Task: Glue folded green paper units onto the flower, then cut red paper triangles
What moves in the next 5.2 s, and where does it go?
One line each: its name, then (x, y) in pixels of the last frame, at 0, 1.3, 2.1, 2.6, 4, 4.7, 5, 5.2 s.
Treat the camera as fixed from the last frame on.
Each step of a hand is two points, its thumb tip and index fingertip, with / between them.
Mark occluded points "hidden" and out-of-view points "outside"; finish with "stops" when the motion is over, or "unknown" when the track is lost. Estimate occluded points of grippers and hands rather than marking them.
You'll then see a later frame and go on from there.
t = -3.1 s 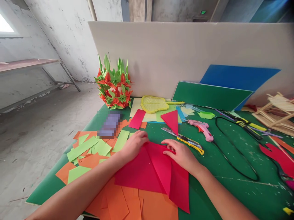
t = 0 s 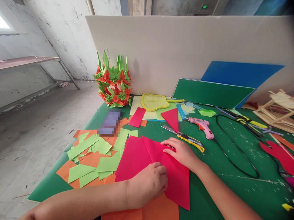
folded red paper triangle: (172, 170) (171, 171) (165, 149) (160, 124) (153, 147) (153, 141) (151, 141) (153, 141)
left hand: (166, 185)/(163, 191) (163, 186)/(162, 189) (146, 140)/(146, 140) (142, 127)/(138, 127) (144, 137)/(145, 130) (145, 139)/(152, 139) (144, 128)/(149, 136) (151, 138)/(147, 139)
right hand: (165, 149)/(161, 145) (165, 149)/(161, 146) (173, 139)/(179, 122) (175, 134)/(176, 124) (173, 155)/(159, 150) (166, 148)/(165, 148) (165, 144)/(165, 145) (165, 142)/(164, 140)

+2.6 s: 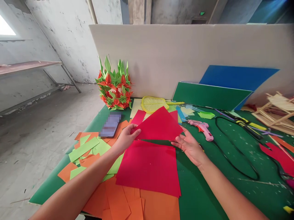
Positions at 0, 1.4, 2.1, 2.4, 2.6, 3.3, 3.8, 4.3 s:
folded red paper triangle: (160, 126) (153, 149) (154, 143) (151, 143) (154, 143) stops
left hand: (143, 129)/(139, 129) (145, 139)/(146, 132) (146, 141)/(152, 141) (145, 130)/(149, 138) (151, 140)/(148, 141) (149, 140)/(147, 139) (149, 141)/(151, 137) (150, 140)/(156, 140)
right hand: (175, 136)/(177, 126) (173, 157)/(160, 152) (167, 150)/(165, 150) (165, 146)/(166, 147) (165, 144)/(165, 142) (166, 144)/(165, 136) (166, 144)/(164, 136) (166, 144)/(164, 138)

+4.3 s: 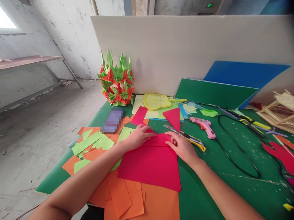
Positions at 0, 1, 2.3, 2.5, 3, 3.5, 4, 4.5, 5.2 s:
yellow utility knife: (188, 136) (188, 136) (184, 136) (185, 135) (185, 140) (184, 141) (182, 141) (188, 139) (189, 131)
left hand: (151, 136)/(157, 136) (151, 136)/(157, 136) (154, 142)/(156, 135) (155, 146)/(155, 133) stops
right hand: (167, 141)/(165, 135) (155, 152)/(150, 147) (186, 139)/(184, 141) (185, 136)/(185, 133) (184, 141)/(177, 135) (186, 141)/(178, 136) (186, 141)/(177, 137) (188, 142)/(182, 136) (191, 137)/(187, 126)

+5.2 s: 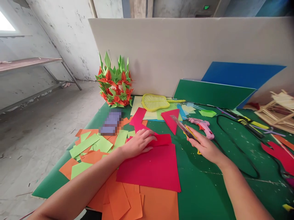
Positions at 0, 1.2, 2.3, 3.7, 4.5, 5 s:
yellow utility knife: (187, 133) (188, 142) (179, 145) (178, 147) (180, 148) (180, 149)
right hand: (189, 138)/(185, 127) (186, 146)/(182, 139) (181, 145)/(174, 140) (179, 149)/(172, 143) (177, 151)/(171, 143) (179, 152)/(176, 150)

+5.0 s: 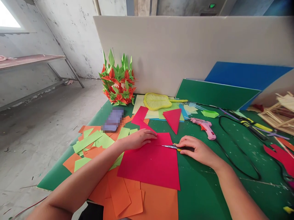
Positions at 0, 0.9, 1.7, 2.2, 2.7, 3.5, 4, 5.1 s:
yellow utility knife: (181, 148) (175, 150) (171, 150) (166, 151) (161, 151) (183, 141) (182, 141) (179, 140)
left hand: (152, 140)/(159, 141) (149, 138)/(160, 140) (147, 140)/(159, 141) (145, 139)/(159, 141) (146, 139)/(160, 141) (154, 146)/(162, 137) (154, 147)/(159, 132) (154, 149)/(161, 132)
right hand: (181, 150)/(177, 148) (174, 151)/(169, 148) (172, 152)/(165, 149) (170, 154)/(163, 150) (164, 154)/(158, 151) (182, 143)/(178, 139) (179, 142)/(179, 140) (168, 147)/(163, 133)

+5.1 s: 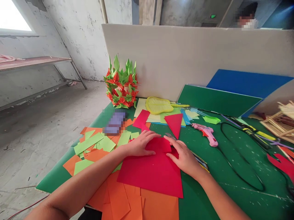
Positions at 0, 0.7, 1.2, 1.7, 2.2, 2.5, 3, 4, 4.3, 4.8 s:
folded red paper triangle: (158, 144) (165, 128) (178, 124) stops
red paper strip: hidden (150, 134) (143, 126) (145, 123) (143, 118) (141, 118) stops
red paper sheet: (151, 169) (151, 169) (151, 169) (151, 169) (151, 169) (151, 169) (152, 166) (156, 170) (159, 166) (170, 153)
left hand: (155, 154)/(162, 137) (147, 133)/(149, 131) (143, 130)/(143, 122) (137, 123)/(141, 123) (139, 127)/(141, 118) (139, 126)/(140, 119) (142, 125)/(144, 120) (153, 150)/(160, 135) (152, 143)/(151, 125) (151, 137)/(149, 123)
right hand: (169, 152)/(164, 137) (183, 142)/(176, 139) (182, 141)/(183, 128) (180, 142)/(177, 135) (182, 141)/(180, 133) (179, 144)/(175, 137) (166, 168)/(159, 149) (171, 154)/(165, 147) (178, 153)/(173, 143) (187, 148)/(185, 138)

